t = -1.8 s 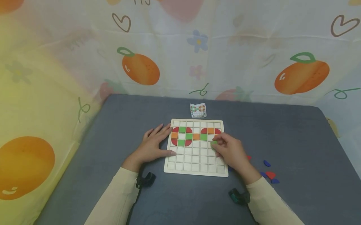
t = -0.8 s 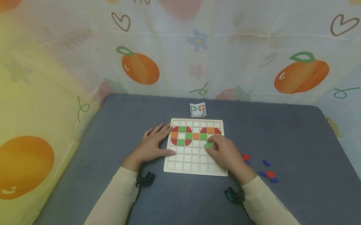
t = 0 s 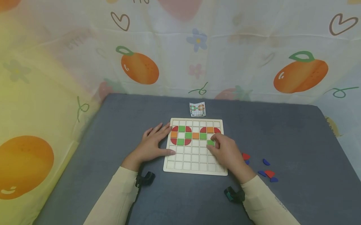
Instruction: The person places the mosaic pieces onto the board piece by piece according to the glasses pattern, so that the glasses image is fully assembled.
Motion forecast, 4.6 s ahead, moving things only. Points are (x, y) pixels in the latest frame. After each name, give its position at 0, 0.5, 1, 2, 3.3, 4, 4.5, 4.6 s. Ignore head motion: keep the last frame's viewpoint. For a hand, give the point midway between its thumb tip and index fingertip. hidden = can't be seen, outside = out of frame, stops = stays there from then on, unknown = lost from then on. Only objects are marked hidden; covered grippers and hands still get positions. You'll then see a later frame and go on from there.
red quarter-circle tile: (246, 156) (246, 156) (246, 156) (246, 156) (246, 155) (237, 149) (217, 146) (213, 146)
right hand: (205, 143) (204, 144) (208, 143) (247, 149) (240, 155) (231, 150) (211, 148) (207, 148)

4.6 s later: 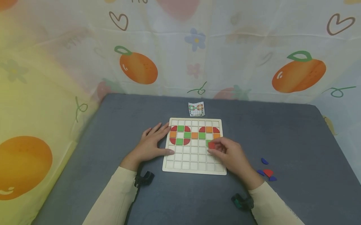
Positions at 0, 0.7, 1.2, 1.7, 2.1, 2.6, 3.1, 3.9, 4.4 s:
red quarter-circle tile: (212, 146) (202, 142) stops
red quarter-circle tile: (269, 173) (269, 173) (269, 173) (269, 173) (269, 173) (269, 173) (269, 173) (264, 162) (259, 155)
right hand: (206, 147) (198, 144) (199, 142) (204, 139) (215, 141) (237, 145) (261, 146) (258, 163) (253, 156)

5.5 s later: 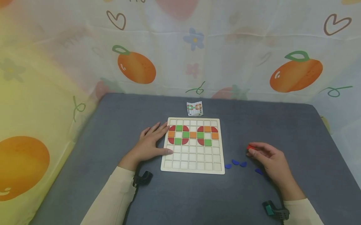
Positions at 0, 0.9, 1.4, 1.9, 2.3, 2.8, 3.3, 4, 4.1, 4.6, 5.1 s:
red quarter-circle tile: (250, 148) (251, 148) (250, 148) (237, 145) (228, 143) (220, 137) (219, 136) (219, 138) (216, 141) stops
right hand: (245, 148) (246, 147) (245, 146) (232, 143) (224, 141) (217, 136) (214, 137) (216, 139) (215, 140) (214, 141) (213, 143)

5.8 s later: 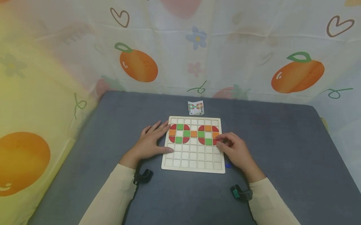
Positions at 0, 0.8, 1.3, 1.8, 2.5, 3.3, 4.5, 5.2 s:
blue half-circle tile: hidden hidden (232, 159) (233, 158) (235, 158) (227, 148) (177, 150) (173, 147)
right hand: (213, 141) (221, 154) (225, 160) (225, 160) (227, 160) (221, 148) (172, 151) (167, 147)

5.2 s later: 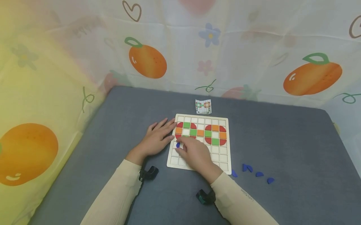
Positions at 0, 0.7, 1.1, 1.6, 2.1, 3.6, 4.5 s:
right hand: (173, 145) (176, 144) (174, 145) (174, 146) (194, 149) (227, 170) (229, 172)

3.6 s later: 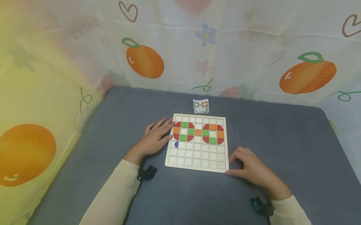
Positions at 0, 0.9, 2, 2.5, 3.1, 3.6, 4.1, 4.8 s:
blue half-circle tile: hidden (232, 169) (238, 165) (236, 160) (238, 161) (238, 160) (234, 161) (235, 163)
right hand: (224, 168) (227, 170) (229, 166) (229, 162) stops

